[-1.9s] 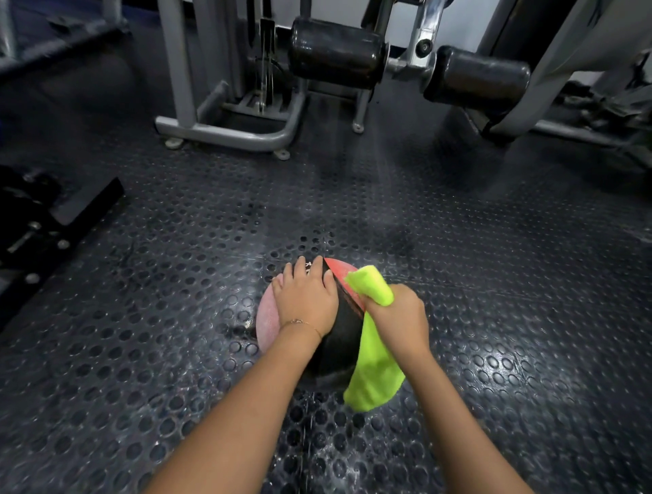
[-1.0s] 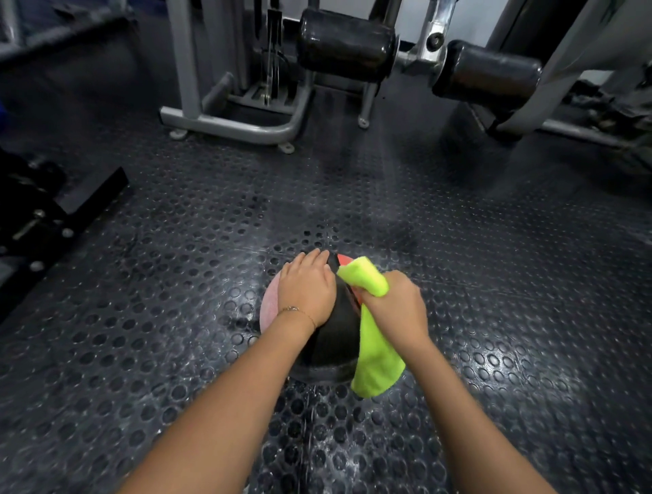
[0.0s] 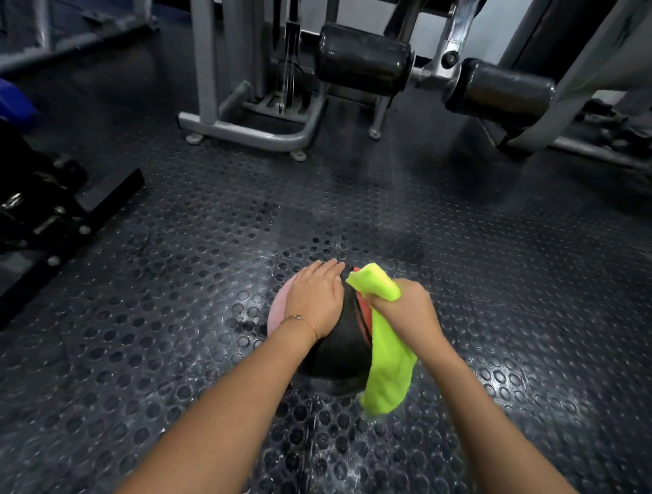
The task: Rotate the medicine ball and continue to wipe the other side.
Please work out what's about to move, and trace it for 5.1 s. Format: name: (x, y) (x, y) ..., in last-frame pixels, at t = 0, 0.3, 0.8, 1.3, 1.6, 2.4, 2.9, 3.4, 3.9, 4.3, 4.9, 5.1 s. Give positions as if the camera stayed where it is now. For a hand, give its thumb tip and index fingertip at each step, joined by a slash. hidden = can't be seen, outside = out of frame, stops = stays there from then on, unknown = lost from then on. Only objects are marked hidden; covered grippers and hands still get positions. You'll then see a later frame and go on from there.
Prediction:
red and black medicine ball: (329, 329) (329, 328) (330, 330) (324, 326) (327, 327) (320, 324) (315, 319) (314, 314) (316, 313) (318, 308) (316, 305) (317, 301)
neon yellow-green cloth: (386, 342) (392, 337) (384, 338) (378, 362) (387, 341) (389, 328) (382, 328) (380, 304) (385, 312) (383, 324) stops
left hand: (336, 273)/(341, 255) (337, 273)/(342, 255) (342, 274)/(344, 258) (332, 272)/(336, 254) (338, 272)/(334, 251) (327, 263)/(330, 252) (317, 256)/(314, 247) (317, 247)/(321, 242) (321, 243)/(332, 245) (323, 237)/(334, 240) (330, 233)/(330, 240) (325, 236)/(334, 235)
right hand: (363, 290)/(380, 306) (365, 291)/(379, 297) (360, 287)/(372, 298) (362, 306)/(371, 314) (369, 292)/(385, 305) (371, 284)/(383, 293) (362, 285)/(379, 295) (351, 264)/(365, 269) (354, 282)/(370, 281) (364, 297)/(377, 294) (370, 283)/(373, 280) (372, 288)/(375, 286)

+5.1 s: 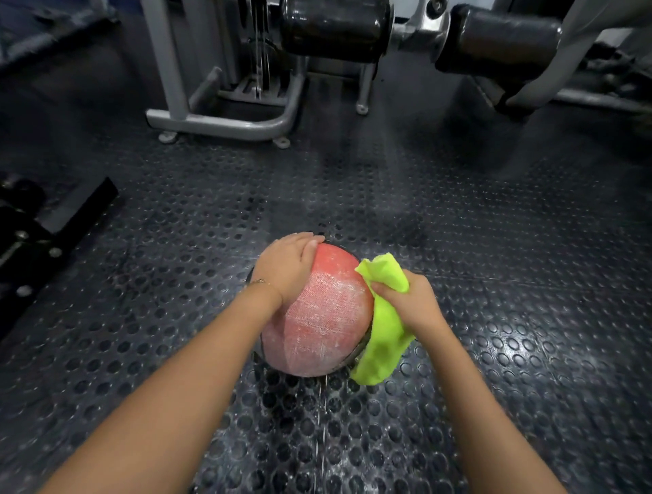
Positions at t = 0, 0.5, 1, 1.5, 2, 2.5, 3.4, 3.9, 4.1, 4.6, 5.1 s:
neon yellow-green cloth: (385, 321) (391, 319) (383, 308) (382, 343) (383, 314) (386, 318) (375, 329) (385, 339) (377, 309) (384, 336) (397, 347)
left hand: (312, 235)/(322, 232) (314, 224)/(325, 226) (311, 224)/(319, 227) (305, 221)/(310, 226) (307, 223)/(309, 230) (323, 231)/(333, 228) (309, 227)/(320, 227) (315, 226)/(326, 224) (316, 231)/(328, 228) (326, 243)/(340, 237) (321, 251)/(337, 241)
right hand: (371, 287)/(374, 284) (375, 282)/(379, 280) (373, 273)/(377, 275) (371, 300)/(375, 301) (374, 274)/(380, 283) (374, 280)/(379, 283) (372, 291)/(376, 292) (373, 295)/(378, 299) (367, 268)/(371, 275) (374, 295)/(380, 300) (371, 304)/(381, 310)

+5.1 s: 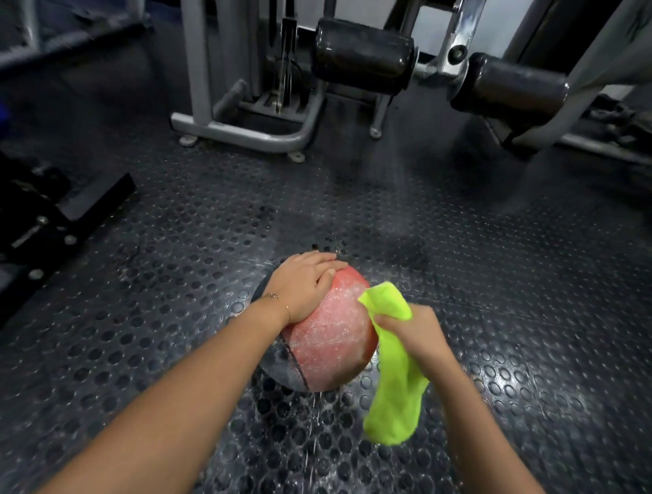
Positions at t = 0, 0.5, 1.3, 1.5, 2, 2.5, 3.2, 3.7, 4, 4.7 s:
neon yellow-green cloth: (395, 366) (392, 340) (398, 334) (394, 348) (387, 357) (393, 360) (368, 334) (380, 329) (383, 326) (397, 366)
left hand: (331, 265)/(347, 257) (337, 268)/(349, 259) (353, 277)/(363, 266) (343, 274)/(356, 265) (325, 271)/(340, 259) (323, 265)/(336, 254) (322, 266)/(331, 259) (327, 264)/(336, 259) (339, 266)/(346, 256) (333, 262)/(343, 257)
right hand: (374, 321)/(383, 328) (370, 299)/(380, 305) (374, 292)/(383, 298) (373, 308)/(382, 314) (364, 313)/(373, 320) (369, 321)/(378, 328) (348, 292)/(360, 300) (356, 289)/(372, 294) (355, 280)/(370, 289) (379, 323)/(385, 324)

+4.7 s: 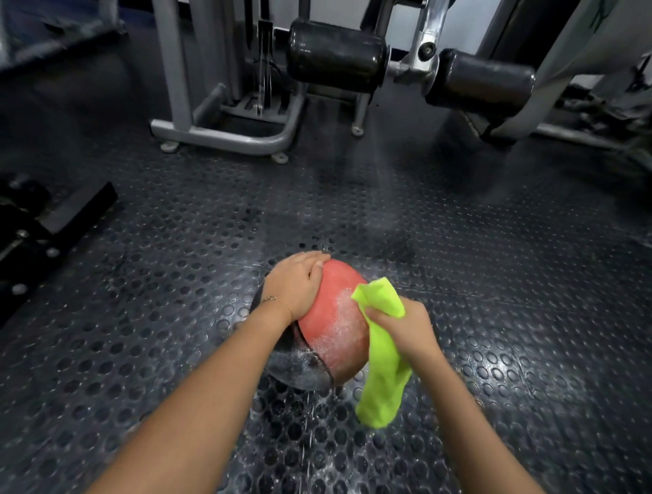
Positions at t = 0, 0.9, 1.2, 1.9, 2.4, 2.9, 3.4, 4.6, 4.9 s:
red and black medicine ball: (311, 324) (299, 320) (301, 321) (303, 320) (313, 323) (317, 320) (315, 313) (302, 311) (303, 310)
neon yellow-green cloth: (384, 353) (362, 353) (355, 336) (357, 323) (369, 322) (385, 337) (373, 324) (361, 323) (354, 343)
left hand: (318, 258)/(329, 252) (275, 258)/(288, 249) (298, 259)/(310, 248) (295, 256)/(306, 246) (319, 254)/(327, 250) (334, 249)/(340, 250) (323, 244)/(326, 251) (308, 250)/(318, 246) (307, 246)/(316, 242)
right hand: (366, 313)/(372, 315) (357, 313)/(363, 315) (340, 290)/(346, 293) (330, 275)/(342, 283) (341, 283)/(347, 284) (355, 301)/(355, 299) (343, 284)/(351, 283) (353, 283)/(357, 283) (335, 297)/(341, 288)

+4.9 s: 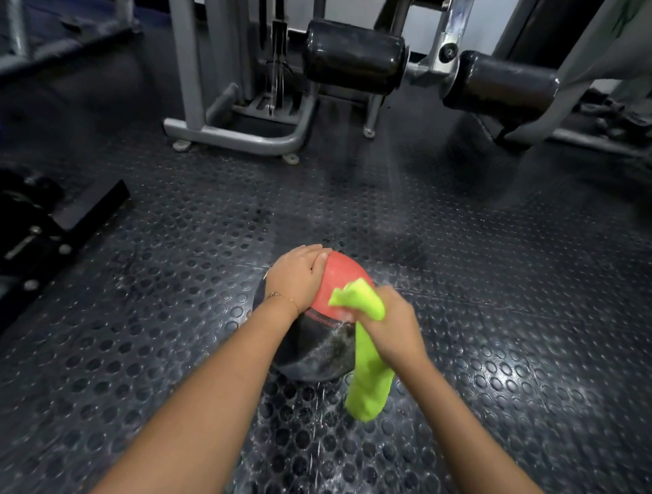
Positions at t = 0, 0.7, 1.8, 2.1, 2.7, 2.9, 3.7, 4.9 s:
red and black medicine ball: (315, 316) (314, 315) (323, 335) (335, 335) (332, 335) (328, 334) (291, 342) (285, 346)
neon yellow-green cloth: (368, 352) (368, 336) (360, 367) (363, 364) (369, 360) (343, 405) (351, 375) (337, 382)
left hand: (320, 251)/(329, 247) (319, 254)/(323, 246) (320, 283)/(321, 269) (328, 282)/(335, 264) (318, 283)/(324, 264) (325, 264)/(315, 264) (292, 276)/(287, 263) (274, 272)/(273, 264)
right hand: (349, 304)/(355, 295) (366, 285)/(372, 298) (355, 317)/(355, 301) (358, 328)/(360, 305) (377, 308)/(380, 304) (337, 366)/(335, 341) (347, 324)/(350, 329) (325, 337)/(327, 326)

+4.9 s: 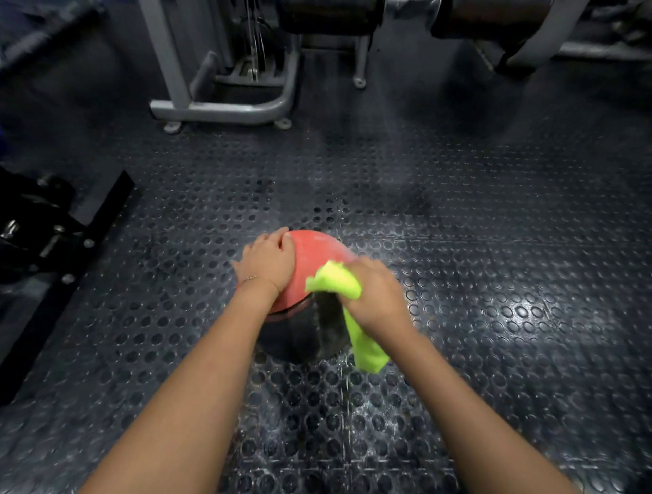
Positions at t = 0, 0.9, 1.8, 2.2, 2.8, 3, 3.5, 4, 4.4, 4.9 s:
red and black medicine ball: (304, 297) (301, 292) (303, 288) (308, 269) (310, 266) (308, 266) (310, 261) (309, 261) (309, 262) (312, 268)
neon yellow-green cloth: (354, 319) (372, 290) (373, 289) (367, 288) (368, 277) (361, 286) (365, 305) (366, 282) (365, 275) (363, 265)
left hand: (283, 232)/(281, 226) (301, 228)/(303, 220) (307, 221)/(308, 217) (306, 198)/(305, 205) (309, 202)/(317, 201) (302, 201)/(309, 200) (296, 197)/(305, 195) (301, 201)/(305, 197) (298, 202)/(303, 196) (308, 208)/(311, 200)
right hand: (337, 282)/(339, 273) (343, 255)/(352, 257) (348, 249)/(357, 235) (363, 276)/(360, 261) (354, 243)/(347, 241) (354, 254)/(350, 249) (359, 276)/(358, 262) (358, 247)/(351, 240) (349, 238)/(342, 238) (348, 233)/(338, 220)

